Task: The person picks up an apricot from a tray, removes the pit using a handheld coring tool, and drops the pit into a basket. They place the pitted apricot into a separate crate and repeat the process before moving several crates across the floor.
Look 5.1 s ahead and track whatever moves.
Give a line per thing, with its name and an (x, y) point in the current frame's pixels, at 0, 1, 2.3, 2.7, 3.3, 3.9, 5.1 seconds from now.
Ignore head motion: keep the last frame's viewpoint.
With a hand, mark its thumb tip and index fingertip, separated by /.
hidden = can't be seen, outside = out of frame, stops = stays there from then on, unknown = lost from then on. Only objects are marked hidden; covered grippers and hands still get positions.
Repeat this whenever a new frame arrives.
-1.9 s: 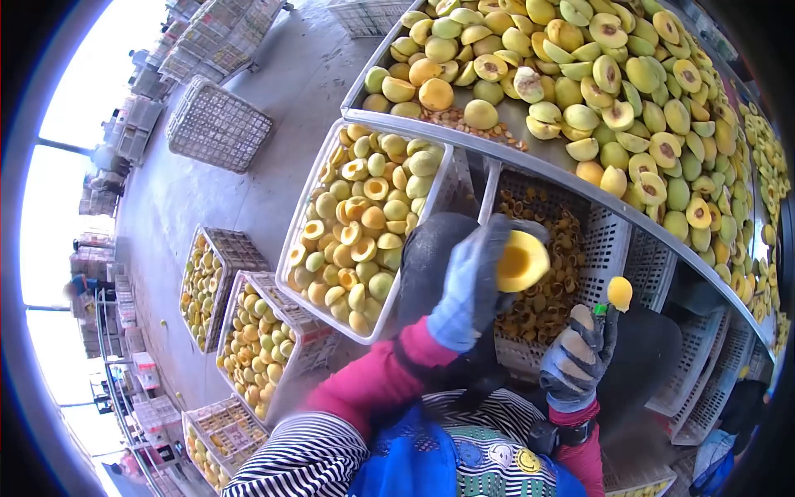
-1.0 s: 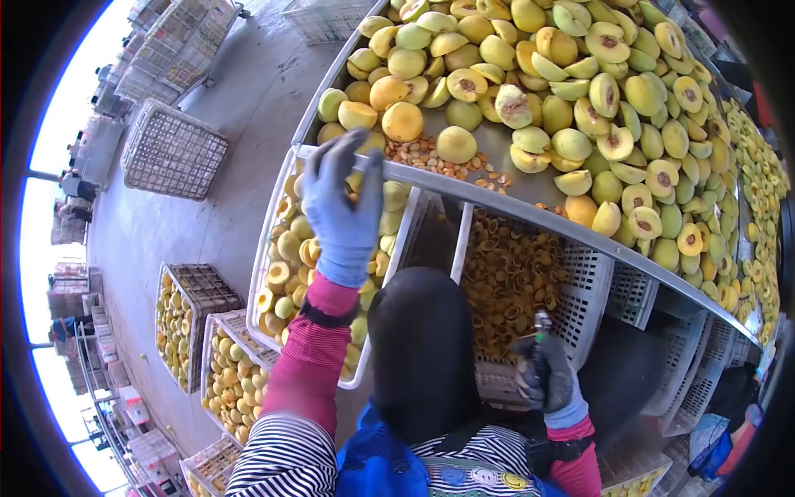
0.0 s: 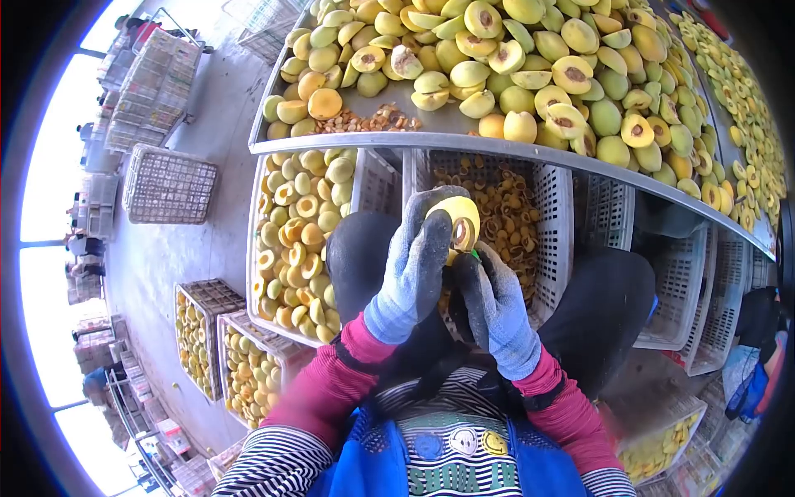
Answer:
green-handled coring tool: (473, 253) (473, 283) (496, 281) (503, 275) (462, 268) (454, 259) (476, 273)
yellow apricot half: (455, 226) (458, 265) (450, 273) hidden hidden hidden hidden
blemished apricot half: (406, 61) (406, 61) (406, 61) (406, 61) (406, 61) (400, 46) (473, 239)
left hand: (439, 215)/(456, 195) (453, 276)/(466, 240) (438, 251)/(449, 244) (293, 236)/(285, 239) (297, 210)/(272, 198) (441, 80)/(421, 44) (458, 228)/(464, 214)
right hand: (460, 268)/(451, 256) (468, 297)/(469, 277) (521, 266)/(484, 305) (522, 269)/(495, 290) (477, 264)/(449, 290) (466, 260)/(438, 291) (462, 287)/(454, 267)

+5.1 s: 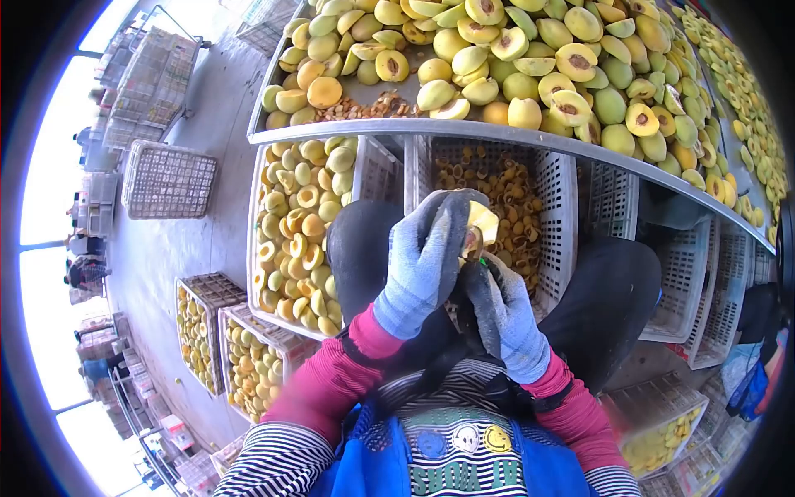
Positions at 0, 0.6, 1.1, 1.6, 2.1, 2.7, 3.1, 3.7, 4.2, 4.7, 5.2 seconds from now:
green-handled coring tool: (482, 261) (532, 236) (570, 217) (509, 248) (494, 271) (497, 295) (517, 274) (481, 245) (474, 248) (503, 184) (489, 249)
blemished apricot half: (478, 226) (448, 208) hidden hidden hidden hidden hidden hidden hidden hidden hidden
yellow-green apricot half: (436, 96) (436, 96) (443, 81) (495, 227) (485, 253) (515, 258) (309, 233) hidden hidden hidden hidden
yellow apricot half: (435, 72) (435, 72) (435, 72) (435, 72) (435, 72) (435, 72) (435, 72) (435, 72) (435, 72) (478, 180) (482, 222)
left hand: (464, 214)/(469, 200) (442, 198)/(436, 188) (457, 88)/(426, 76) (492, 212)/(488, 197) (483, 228)/(491, 225) (496, 234)/(514, 241) (296, 223)/(290, 213) (313, 206)/(286, 192) (425, 80)/(414, 56) (447, 150)/(459, 149) (465, 202)/(468, 187)
right hand: (468, 275)/(459, 256) (532, 245)/(510, 263) (573, 222)/(544, 240) (504, 257)/(503, 250) (487, 279)/(468, 279) (518, 277)/(504, 324) (536, 265)/(510, 285) (504, 240)/(470, 262) (490, 246)/(463, 274) (516, 210)/(496, 227) (483, 257)/(471, 257)

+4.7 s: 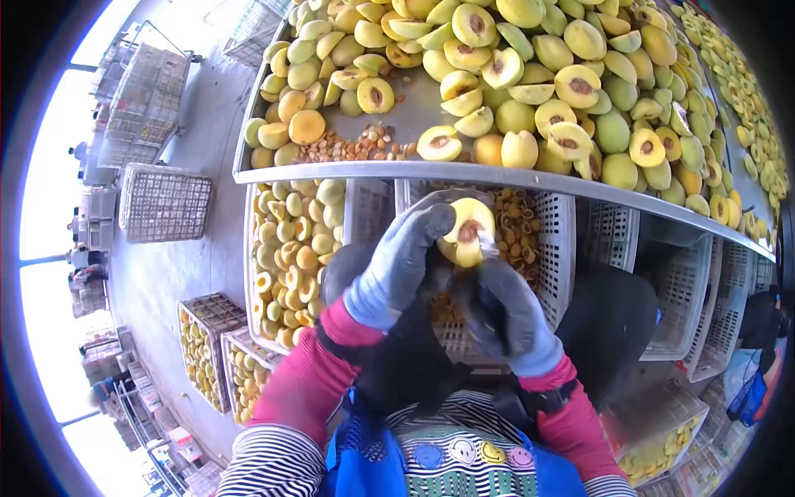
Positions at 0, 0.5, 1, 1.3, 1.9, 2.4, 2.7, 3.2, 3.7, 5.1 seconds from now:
green-handled coring tool: (491, 253) (475, 315) (497, 330) (467, 318) (485, 312) (477, 307) (459, 310) (452, 318) (494, 282) (457, 366)
yellow apricot half: (467, 231) (470, 283) (456, 299) (347, 342) (362, 345) (261, 330) hidden hidden hidden hidden
yellow apricot half: (375, 94) (375, 94) (375, 94) (375, 94) (375, 94) (375, 94) (375, 94) (375, 94) hidden (473, 331)
left hand: (432, 207)/(447, 198) (450, 270)/(455, 249) (432, 274)/(456, 274) (355, 346)/(346, 318) (363, 358)/(337, 320) (260, 329)/(247, 329) (256, 315)/(243, 314) (255, 275)/(246, 270) (394, 106)/(392, 79) (451, 314)/(467, 294)
right hand: (503, 284)/(481, 300) (469, 326)/(458, 321) (500, 318)/(496, 361) (486, 306)/(462, 338) (467, 325)/(470, 307) (464, 314)/(471, 303) (449, 317)/(455, 307) (436, 329)/(431, 321) (485, 288)/(475, 294) (479, 348)/(449, 395)

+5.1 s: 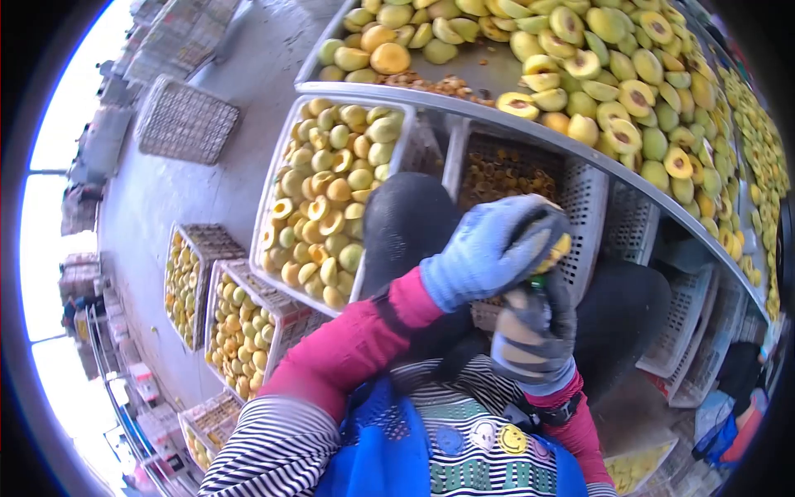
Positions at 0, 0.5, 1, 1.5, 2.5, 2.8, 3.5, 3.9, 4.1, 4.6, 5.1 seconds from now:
green-handled coring tool: (538, 281) (543, 280) (520, 269) (521, 261) (543, 255) (529, 266) (529, 295) (558, 284) (552, 280) (537, 277) (554, 259)
yellow apricot half: (555, 248) (343, 263) hidden hidden hidden hidden hidden hidden hidden hidden hidden
yellow apricot half: (518, 106) (518, 106) (518, 106) (518, 106) (527, 232) (529, 240) (549, 259) hidden hidden hidden hidden
left hand: (542, 226)/(551, 216) (328, 255)/(325, 245) (334, 252)/(309, 234) (462, 113)/(445, 101) (516, 194)/(526, 191) (523, 214)/(529, 204) (534, 250)/(546, 231) (343, 238)/(339, 224) (358, 257)/(346, 235) (351, 219)/(340, 206) (564, 89)/(525, 70)
right hand: (556, 269)/(530, 307) (560, 271)/(542, 297) (540, 267)/(505, 285) (540, 260)/(509, 282) (535, 263)/(539, 261) (517, 278)/(514, 261) (553, 281)/(529, 326) (576, 278)/(546, 289) (569, 275)/(541, 295) (560, 281)/(530, 286) (566, 261)/(541, 274)

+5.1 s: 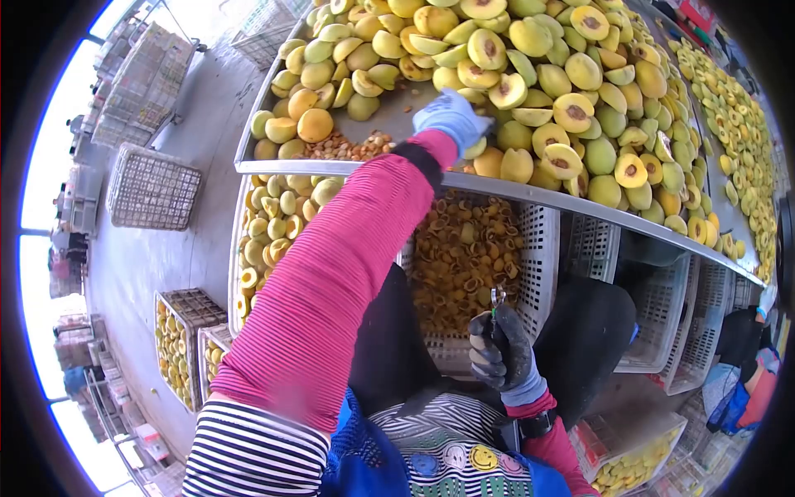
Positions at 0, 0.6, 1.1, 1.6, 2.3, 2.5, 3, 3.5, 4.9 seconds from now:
green-handled coring tool: (494, 311) (510, 290) (461, 338) (459, 357) (478, 308) (468, 305) (472, 306) (445, 318) (452, 284)
yellow apricot half: (473, 145) (470, 300) (452, 316) (475, 317) hidden hidden hidden hidden hidden
left hand: (490, 124)/(449, 110) (466, 326)/(470, 272) (423, 303)/(436, 290) (462, 313)/(467, 298) (323, 244)/(306, 223) (322, 269)/(318, 247) (319, 288)/(303, 260) (288, 256)/(277, 239) (279, 220)/(262, 212)
right hand: (509, 309)/(481, 329) (487, 304)/(481, 293) (451, 351)/(455, 342) (478, 345)/(450, 385) (501, 303)/(460, 317) (491, 300)/(452, 317) (479, 300)/(459, 320) (450, 311)/(440, 329) (450, 286)/(442, 304)

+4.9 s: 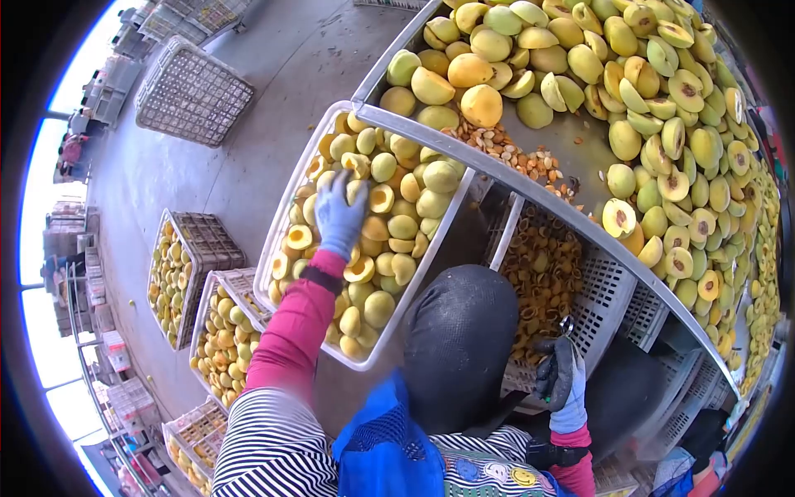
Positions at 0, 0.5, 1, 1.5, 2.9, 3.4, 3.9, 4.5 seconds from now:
left hand: (374, 189)/(351, 170) (368, 167)/(352, 148) (403, 205)/(388, 183) (449, 192)/(434, 158) (367, 287)/(336, 265) (270, 221)/(254, 216) (278, 198)/(274, 204) (291, 185)/(281, 183)
right hand: (565, 339)/(544, 349) (573, 339)/(556, 345) (576, 338)/(557, 345) (566, 333)/(546, 342) (523, 342)/(514, 327) (543, 337)/(531, 335) (540, 338)/(532, 325) (523, 306)/(519, 295)

